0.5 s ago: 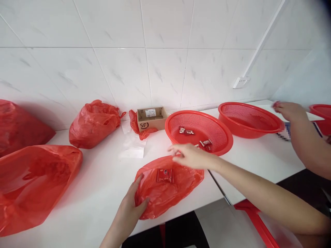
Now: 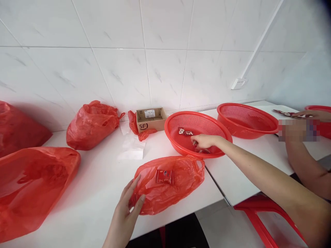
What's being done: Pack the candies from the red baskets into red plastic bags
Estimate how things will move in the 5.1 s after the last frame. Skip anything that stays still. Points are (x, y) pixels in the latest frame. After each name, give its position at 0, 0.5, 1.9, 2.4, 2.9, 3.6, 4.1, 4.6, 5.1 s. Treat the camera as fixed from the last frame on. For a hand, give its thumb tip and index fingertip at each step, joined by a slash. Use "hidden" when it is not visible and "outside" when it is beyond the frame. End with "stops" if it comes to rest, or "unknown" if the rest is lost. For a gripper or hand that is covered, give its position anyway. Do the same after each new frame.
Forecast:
red plastic bag: (168, 184) (168, 186) (167, 188) (167, 189) (167, 190) (166, 192) (165, 193) (163, 195) (168, 189)
red and white candy packet: (195, 143) (157, 193) stops
dark red candy packet: (207, 145) (207, 145) (169, 174) (176, 185) stops
small red and white wrapped candy: (185, 132) (185, 132) (185, 132) (186, 130) (187, 135) (167, 179) (163, 185) stops
left hand: (141, 193)/(139, 176) (144, 191)/(141, 177) (144, 187)/(136, 175) (143, 192)/(135, 178) (130, 195)/(125, 183) (140, 201)/(137, 195) (135, 204)/(136, 205) (129, 203)/(128, 206) (133, 192)/(132, 194)
right hand: (198, 151)/(194, 146) (168, 157)/(168, 150) (171, 174)/(164, 174) (188, 131)/(185, 125) (185, 138)/(185, 136) (170, 181)/(154, 178) (174, 179)/(163, 176) (177, 173)/(172, 173) (189, 179)/(168, 170)

